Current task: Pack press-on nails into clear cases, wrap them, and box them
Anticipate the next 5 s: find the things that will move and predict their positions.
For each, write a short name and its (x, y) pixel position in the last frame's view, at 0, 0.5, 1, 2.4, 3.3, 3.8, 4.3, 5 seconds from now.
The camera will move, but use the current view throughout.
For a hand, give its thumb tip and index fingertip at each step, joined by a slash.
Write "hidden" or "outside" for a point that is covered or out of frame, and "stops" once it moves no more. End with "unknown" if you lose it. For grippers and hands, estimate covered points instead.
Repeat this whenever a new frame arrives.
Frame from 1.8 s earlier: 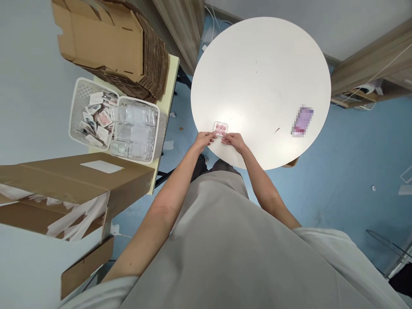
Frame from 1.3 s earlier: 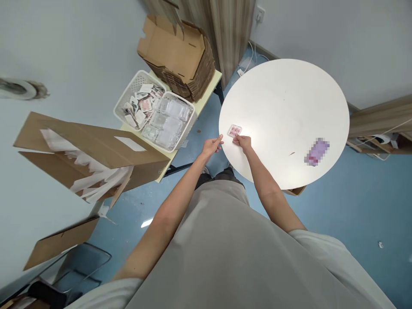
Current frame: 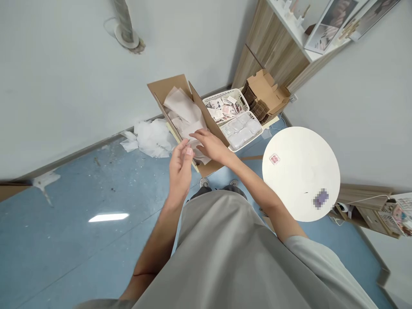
translucent white wrapping sheet: (188, 129) (210, 130) (338, 144) (298, 172) (298, 170) (298, 171) (294, 174) (291, 168)
left hand: (190, 148)/(190, 138) (218, 147)/(201, 117) (289, 167)/(286, 148) (295, 169)/(291, 170) (288, 180)/(289, 177) (289, 182)/(288, 178) (286, 169)/(285, 166) (280, 163)/(282, 157)
right hand: (199, 146)/(189, 140) (218, 122)/(221, 125) (386, 145)/(362, 142) (301, 173)/(299, 177) (295, 171)/(295, 179) (291, 177)/(291, 179) (294, 179)/(294, 179) (293, 182)/(293, 183)

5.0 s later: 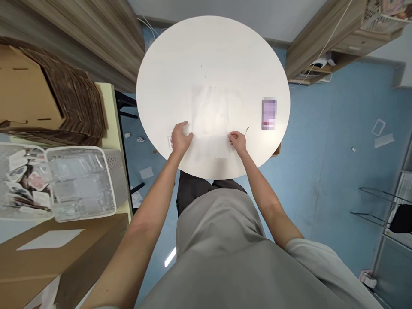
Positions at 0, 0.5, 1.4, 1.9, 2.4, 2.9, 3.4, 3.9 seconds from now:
clear case of pink press-on nails: (173, 141) (178, 144) (208, 150) (208, 150) (207, 150) (206, 151) (207, 152) (208, 154)
translucent white wrapping sheet: (211, 122) (210, 121) (210, 124) (210, 126) (202, 120) (203, 123) (206, 127) (208, 129)
left hand: (192, 136)/(188, 123) (181, 152)/(182, 139) (207, 156)/(211, 144) (210, 155)/(210, 142) (201, 148)/(200, 148) (198, 147)/(199, 148) (197, 147)/(195, 156) (201, 151)/(199, 159)
right hand: (228, 135)/(230, 134) (227, 148)/(231, 146) (230, 153)/(232, 156) (223, 153)/(222, 155) (203, 156)/(202, 159) (211, 150)/(214, 148) (207, 148)/(211, 151) (212, 149)/(215, 150)

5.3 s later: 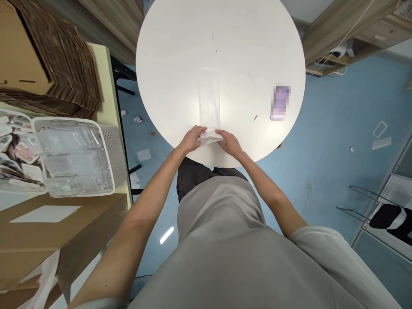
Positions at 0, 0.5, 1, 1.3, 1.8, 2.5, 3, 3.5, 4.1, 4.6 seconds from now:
translucent white wrapping sheet: (210, 110) (209, 106) (210, 104) (210, 108) (210, 118) (211, 111) (212, 112) (212, 130) (211, 124) (210, 126)
left hand: (202, 141)/(208, 130) (205, 125)/(203, 132) (210, 124)/(210, 114) (211, 135)/(215, 119) (210, 142)/(211, 132) (211, 122)/(204, 121) (209, 129)/(213, 117) (210, 148)/(213, 134) (206, 127)/(203, 133) (204, 132)/(201, 135)
right hand: (218, 140)/(214, 132) (215, 125)/(218, 127) (213, 122)/(210, 119) (213, 132)/(210, 122) (218, 141)/(214, 134) (214, 123)/(220, 124) (213, 128)/(210, 121) (217, 146)/(214, 138) (216, 121)/(216, 120) (218, 122)/(213, 115)

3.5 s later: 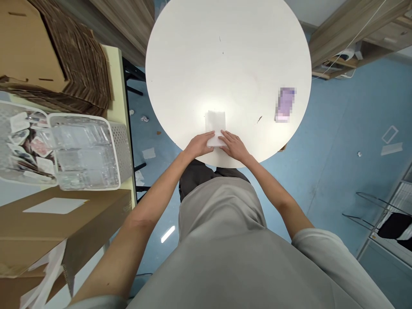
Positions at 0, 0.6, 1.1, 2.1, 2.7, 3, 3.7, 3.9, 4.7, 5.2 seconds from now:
translucent white wrapping sheet: (216, 130) (215, 123) (214, 125) (213, 121) (188, 85) (187, 82) stops
brown cardboard mailer box: (26, 48) (26, 48) (26, 48) (26, 48) (26, 48) (26, 48) (26, 48) (26, 48) outside outside
left hand: (213, 147)/(217, 134) (210, 127)/(207, 133) (208, 132)/(204, 134) (206, 127)/(207, 122) (182, 93)/(183, 87) (180, 89)/(180, 84) unknown
right hand: (220, 146)/(217, 138) (220, 121)/(220, 120) (222, 122)/(217, 116) (219, 125)/(220, 125) (196, 90)/(197, 91) (194, 87)/(195, 88) (195, 82)/(194, 83) (193, 82)/(191, 86) (68, 80)/(46, 48) (92, 96)/(77, 72)

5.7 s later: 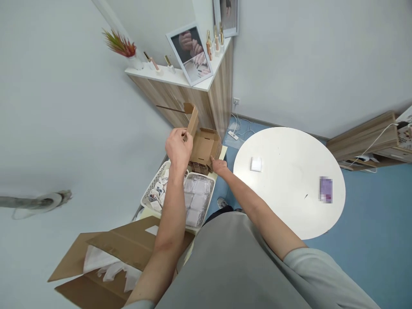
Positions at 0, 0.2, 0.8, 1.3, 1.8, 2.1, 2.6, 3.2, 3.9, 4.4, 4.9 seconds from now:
brown cardboard mailer box: (191, 127) (210, 119) (284, 172) (282, 188) (281, 187) (282, 188) (280, 188) (280, 190) stops
left hand: (187, 135)/(190, 134) (204, 128)/(208, 126) (277, 183)/(280, 185) (274, 206)/(273, 208) (272, 209)/(273, 208) (270, 208)/(273, 208) (269, 209)/(273, 208) (270, 207)/(273, 208) (266, 204)/(268, 190) (264, 197)/(259, 186) (265, 200)/(264, 197)
right hand: (215, 166)/(211, 156) (222, 161)/(220, 151) (307, 179)/(307, 181) (305, 207)/(304, 202) (298, 199)/(298, 187) (296, 192)/(298, 184) (290, 192)/(293, 183) (283, 200)/(292, 189) (284, 212)/(290, 192) stops

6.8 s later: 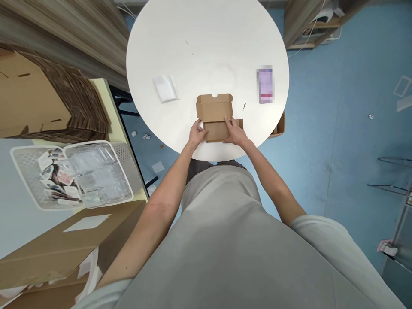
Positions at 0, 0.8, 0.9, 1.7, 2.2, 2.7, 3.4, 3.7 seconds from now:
right hand: (224, 143)/(224, 116) (243, 130)/(245, 125) (243, 131)/(243, 130) (227, 133)/(232, 133) (231, 131)/(234, 130) (233, 132)/(232, 132) (233, 131)/(231, 129) (235, 134)/(233, 135)

